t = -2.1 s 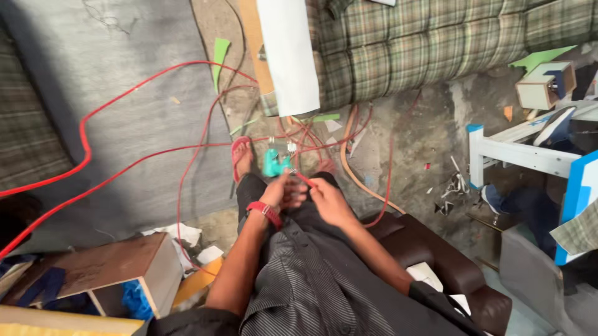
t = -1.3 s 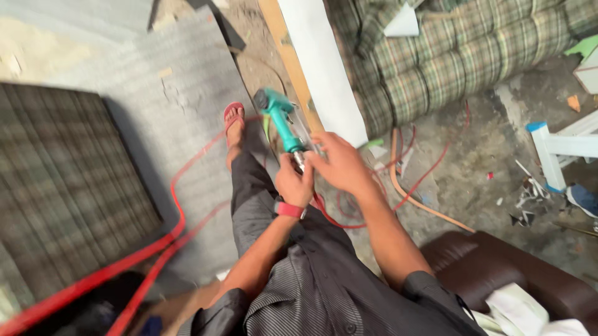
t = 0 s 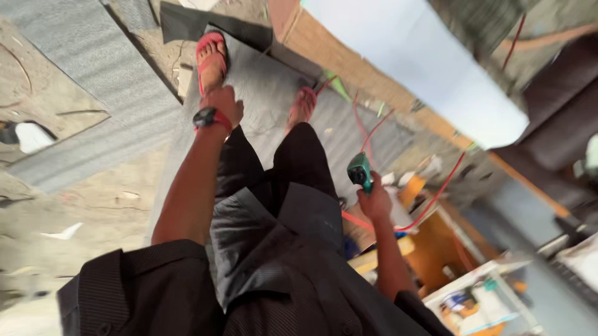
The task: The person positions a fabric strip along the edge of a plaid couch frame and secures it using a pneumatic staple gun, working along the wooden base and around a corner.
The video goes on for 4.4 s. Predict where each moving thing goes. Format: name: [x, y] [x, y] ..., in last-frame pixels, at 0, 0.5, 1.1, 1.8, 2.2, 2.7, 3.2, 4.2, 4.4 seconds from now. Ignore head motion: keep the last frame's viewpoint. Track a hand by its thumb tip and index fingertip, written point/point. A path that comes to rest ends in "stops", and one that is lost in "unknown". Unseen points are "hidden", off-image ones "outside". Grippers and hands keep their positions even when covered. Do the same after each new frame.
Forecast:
teal pneumatic staple gun: [360, 172] [350, 175] [378, 142] [350, 127] stops
long thin tan strip: hidden hidden [224, 5] [377, 142] [488, 91] outside outside outside outside
red air hose: [432, 203] [407, 188] [398, 141] [482, 136] stops
white fabric panel: [420, 65] [420, 65] [420, 65] [420, 65] [420, 65] [420, 65] [420, 65] outside outside
left hand: [248, 105]/[237, 101] [273, 97]/[276, 93] [279, 75]/[282, 71] [366, 142]/[372, 136] [484, 88]/[500, 79] [494, 48]/[500, 43] [495, 33]/[506, 27] [493, 43]/[540, 33] [494, 52]/[548, 43]
right hand: [360, 193]/[375, 177] [350, 191]/[365, 172] [363, 145]/[369, 148] [380, 154]/[394, 143] [506, 100]/[512, 95] [517, 72]/[531, 65] [526, 56]/[544, 52] [537, 46]/[536, 57] [533, 47]/[533, 60]

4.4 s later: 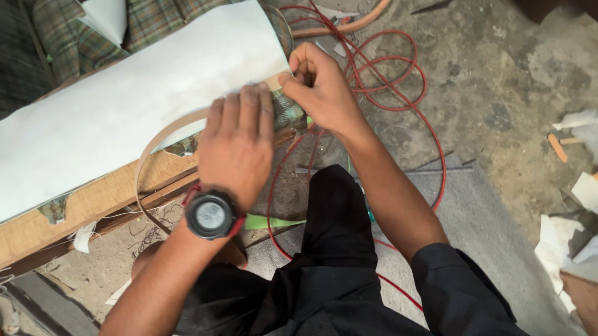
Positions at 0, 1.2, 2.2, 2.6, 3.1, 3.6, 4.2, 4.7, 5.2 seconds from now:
long thin tan strip: [170, 128] [171, 142] [257, 104] [249, 113] [230, 225] [241, 229] [245, 225] [254, 237] [258, 224]
white fabric panel: [145, 103] [127, 153] [108, 195] [100, 198] [107, 249] [121, 266] [132, 253] [145, 257] [153, 243]
left hand: [261, 122]/[257, 79] [259, 119]/[250, 81] [262, 75]/[236, 73] [243, 71]/[225, 71] [293, 150]/[288, 133] [285, 167]/[282, 167] [285, 177]/[283, 180] [285, 194]/[285, 188] [292, 187]/[291, 168]
right hand: [278, 79]/[291, 75] [269, 58]/[290, 58] [278, 83]/[286, 71] [269, 84]/[275, 76] [295, 135]/[299, 124] [294, 145]/[293, 144] [323, 130]/[338, 140] [326, 137]/[332, 145] [333, 127]/[335, 130]

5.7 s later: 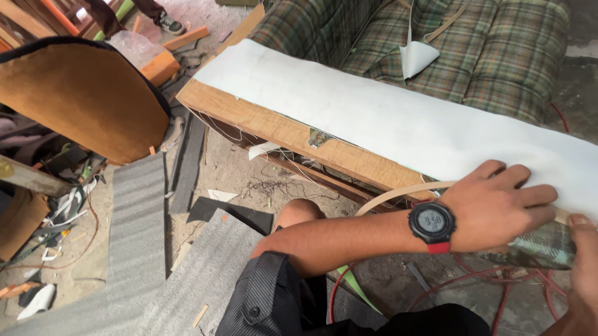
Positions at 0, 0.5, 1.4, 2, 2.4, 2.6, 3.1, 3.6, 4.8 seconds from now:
teal pneumatic staple gun: [523, 327] [523, 327] [523, 327] [523, 327] [523, 327] [560, 285] [493, 307] outside outside
long thin tan strip: [404, 190] [404, 184] outside outside outside outside outside outside [543, 334]
red air hose: [506, 282] [506, 282] [506, 282] [506, 282] [506, 282] [506, 282] [506, 282] outside outside
white fabric panel: [383, 114] [366, 106] [525, 124] [540, 124] [554, 160] [570, 146] outside [515, 180] [499, 230]
left hand: [524, 222]/[545, 215] [532, 219]/[548, 203] outside outside outside outside outside outside [596, 302]/outside
right hand: [573, 226]/[564, 230] [578, 207]/outside [464, 318]/[472, 321] [529, 312]/[519, 315] [585, 274]/[567, 275] [566, 279]/[551, 280] [471, 289]/[481, 286] outside outside

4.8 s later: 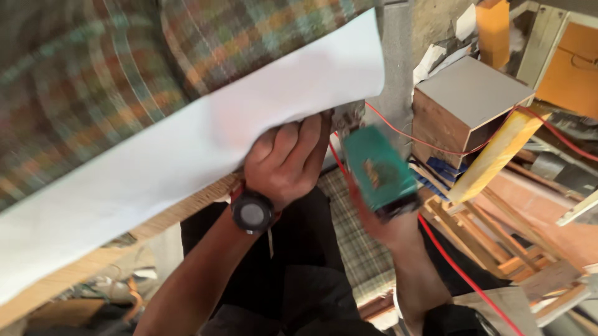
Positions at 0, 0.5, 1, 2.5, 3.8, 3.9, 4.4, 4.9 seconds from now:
teal pneumatic staple gun: [376, 168] [342, 226] [356, 152] [365, 157] [325, 155] [340, 170] [332, 197] [319, 184]
long thin tan strip: [271, 241] [267, 142] [190, 141] [139, 177] [137, 200] [140, 215] [203, 153] [246, 114]
red air hose: [453, 263] [370, 193] [340, 234] [367, 224] [334, 236] [326, 252] [325, 194] [328, 167]
white fabric panel: [192, 154] [166, 115] [166, 115] [165, 108] [154, 122] [183, 113] [175, 116] [183, 105]
left hand: [311, 131]/[321, 113] [232, 181]/[229, 183] [166, 146]/[127, 146] [230, 133]/[234, 106] [228, 142]/[226, 119] [216, 157]/[214, 134] [215, 175]/[185, 155] [221, 132]/[212, 118]
right hand: [366, 181]/[362, 169] [336, 202]/[346, 177] [370, 149]/[352, 140] [351, 159]/[338, 133] [331, 170]/[318, 153] [311, 180]/[315, 161] [340, 172]/[332, 181] [309, 176]/[314, 162]

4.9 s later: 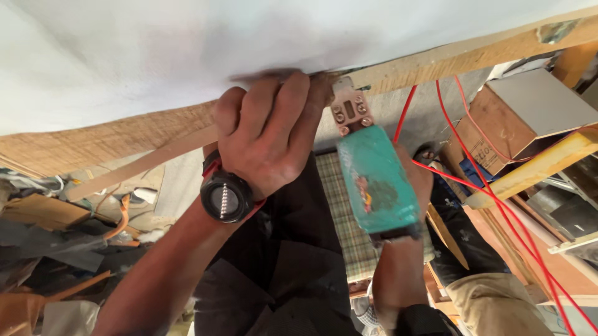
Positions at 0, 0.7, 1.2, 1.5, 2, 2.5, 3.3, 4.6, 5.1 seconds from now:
teal pneumatic staple gun: [374, 175] [390, 188] [378, 193] [374, 189] [370, 188] [369, 192] [366, 189] [388, 176] [379, 172]
long thin tan strip: [360, 77] [277, 63] [270, 63] [275, 62] [276, 62] [292, 63] [307, 56] [143, 79] [134, 69]
red air hose: [486, 191] [465, 222] [458, 212] [465, 196] [468, 208] [472, 217] [466, 210] [479, 197] [478, 174]
white fabric panel: [271, 39] [273, 36] [266, 37] [266, 33] [263, 31] [273, 32] [284, 29] outside outside
left hand: [316, 91]/[315, 70] [232, 73]/[239, 41] [232, 66]/[243, 56] [232, 82]/[241, 50] [239, 81]/[244, 49] [265, 68]/[268, 57] [274, 75]/[283, 48] [279, 65]/[285, 35] [284, 55]/[285, 26]
right hand: [366, 164]/[376, 150] [402, 163]/[395, 161] [375, 163]/[371, 162] [385, 157]/[374, 161] [388, 156]/[371, 163] [386, 160]/[375, 173] [384, 179]/[370, 157] [403, 172]/[387, 158] [397, 162]/[375, 140]

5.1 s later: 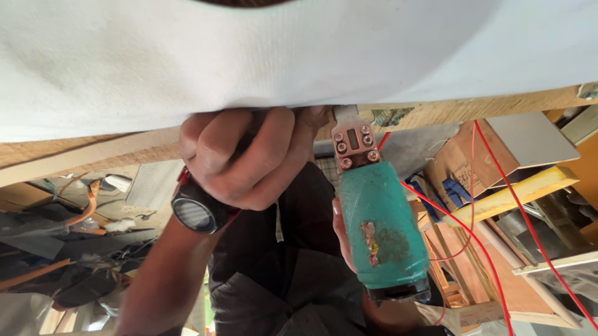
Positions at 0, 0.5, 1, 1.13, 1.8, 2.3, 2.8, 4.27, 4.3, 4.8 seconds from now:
teal pneumatic staple gun: [378, 219] [373, 213] [370, 185] [368, 178] [376, 169] [366, 159] [369, 165] [375, 184] [373, 184] [353, 180]
long thin tan strip: [154, 138] [140, 140] [143, 154] [157, 156] [288, 99] [288, 94] [294, 88] [148, 98] [146, 98] [152, 118]
red air hose: [472, 238] [494, 222] [481, 245] [480, 254] [461, 242] [458, 229] [472, 221] [478, 203] [480, 207] [463, 237]
white fabric panel: [299, 56] [304, 83] [289, 83] [276, 75] [282, 59] [319, 66] [277, 51] [273, 32] [273, 31] [269, 60]
left hand: [308, 124]/[317, 106] [308, 115]/[322, 101] [291, 120]/[309, 101] [293, 135]/[303, 113] [271, 112]/[265, 95] [247, 75]/[255, 45] [281, 117]/[282, 94] [278, 104]/[292, 81] [278, 104]/[293, 79] [277, 112]/[285, 93]
right hand: [396, 211]/[378, 189] [376, 206]/[368, 192] [330, 186]/[334, 171] [335, 181]/[342, 171] [360, 173]/[361, 153] [328, 164]/[337, 150] [385, 160]/[361, 142] [390, 180]/[367, 160] [387, 181]/[365, 160] [314, 170]/[317, 156]

